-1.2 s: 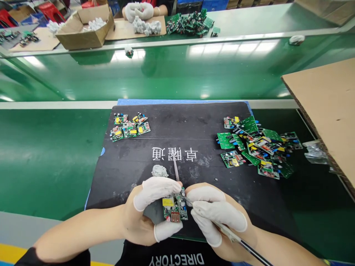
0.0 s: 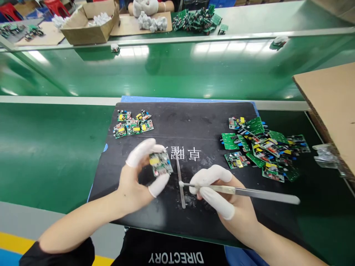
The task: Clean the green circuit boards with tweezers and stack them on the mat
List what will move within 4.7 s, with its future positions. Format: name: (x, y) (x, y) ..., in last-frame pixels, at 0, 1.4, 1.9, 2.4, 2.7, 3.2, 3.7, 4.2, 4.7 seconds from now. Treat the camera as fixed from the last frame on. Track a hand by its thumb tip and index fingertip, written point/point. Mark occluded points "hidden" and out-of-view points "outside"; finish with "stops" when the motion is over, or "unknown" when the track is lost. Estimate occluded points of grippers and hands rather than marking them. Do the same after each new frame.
green circuit board with yellow transformer: (160, 163) (177, 201) (177, 207) (179, 212) (178, 207) (177, 204) (176, 202) (158, 166) (168, 179)
metal tweezers with taped grip: (236, 191) (254, 181) (239, 177) (224, 170) (227, 172) (273, 213) (235, 180) (216, 199) (272, 214)
left hand: (166, 173)/(154, 141) (172, 211)/(186, 176) (174, 222)/(186, 178) (174, 231)/(185, 182) (173, 227)/(185, 173) (172, 230)/(180, 169) (173, 229)/(179, 165) (148, 173)/(156, 133) (167, 200)/(167, 151)
right hand: (195, 186)/(197, 189) (222, 175)/(209, 191) (214, 175)/(207, 194) (205, 169)/(204, 189) (209, 168)/(205, 189) (219, 194)/(206, 204) (213, 176)/(204, 192) (181, 178)/(175, 188) (218, 185)/(206, 190)

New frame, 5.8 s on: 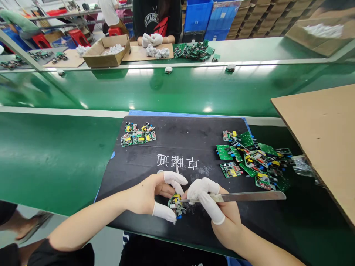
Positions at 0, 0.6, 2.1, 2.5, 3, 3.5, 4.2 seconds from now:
green circuit board with yellow transformer: (177, 205) (173, 210) (146, 162) (153, 162) stops
metal tweezers with taped grip: (232, 197) (214, 175) (189, 162) (196, 183) (196, 186) stops
small bunch of circuit boards: (138, 134) (138, 134) (138, 134) (146, 132) (148, 130) (154, 133) (147, 127)
left hand: (175, 232)/(186, 183) (171, 242)/(184, 201) (142, 177)/(141, 155) (147, 146)/(142, 123) (150, 138)/(148, 117) (154, 137)/(158, 125) (146, 128)/(144, 120)
right hand: (197, 191)/(191, 203) (199, 173)/(198, 190) (201, 192)/(189, 182) (219, 209)/(202, 197) (242, 157)/(257, 133) (232, 157)/(239, 139) (148, 126)/(149, 120)

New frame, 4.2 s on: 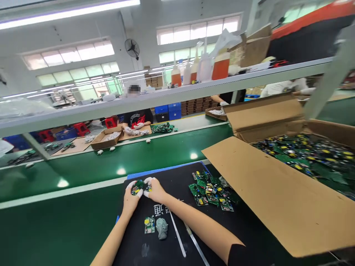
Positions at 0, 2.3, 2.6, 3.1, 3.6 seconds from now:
metal tweezers with taped grip: (194, 241) (194, 241) (194, 241) (190, 232) (228, 200)
thin flat metal tool: (178, 236) (178, 236) (178, 236) (188, 224) (237, 184)
lump of grey putty: (162, 228) (162, 228) (162, 228) (163, 252) (165, 234)
left hand: (140, 188)/(138, 182) (212, 255)/(214, 236) (168, 231)/(160, 211) (161, 249)/(158, 239) (165, 232)/(160, 227)
right hand: (141, 186)/(142, 181) outside (205, 247)/(199, 221) (197, 228)/(184, 220) (239, 195)/(237, 202)

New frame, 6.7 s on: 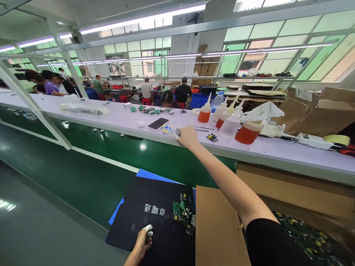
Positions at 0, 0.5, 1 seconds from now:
green circuit board with yellow transformer: (148, 236) (155, 224) hidden
left hand: (151, 223)/(152, 226) (159, 211)/(160, 213) (223, 260)/(226, 232)
right hand: (175, 134)/(178, 131) (180, 175)/(180, 173) (227, 238)/(215, 230)

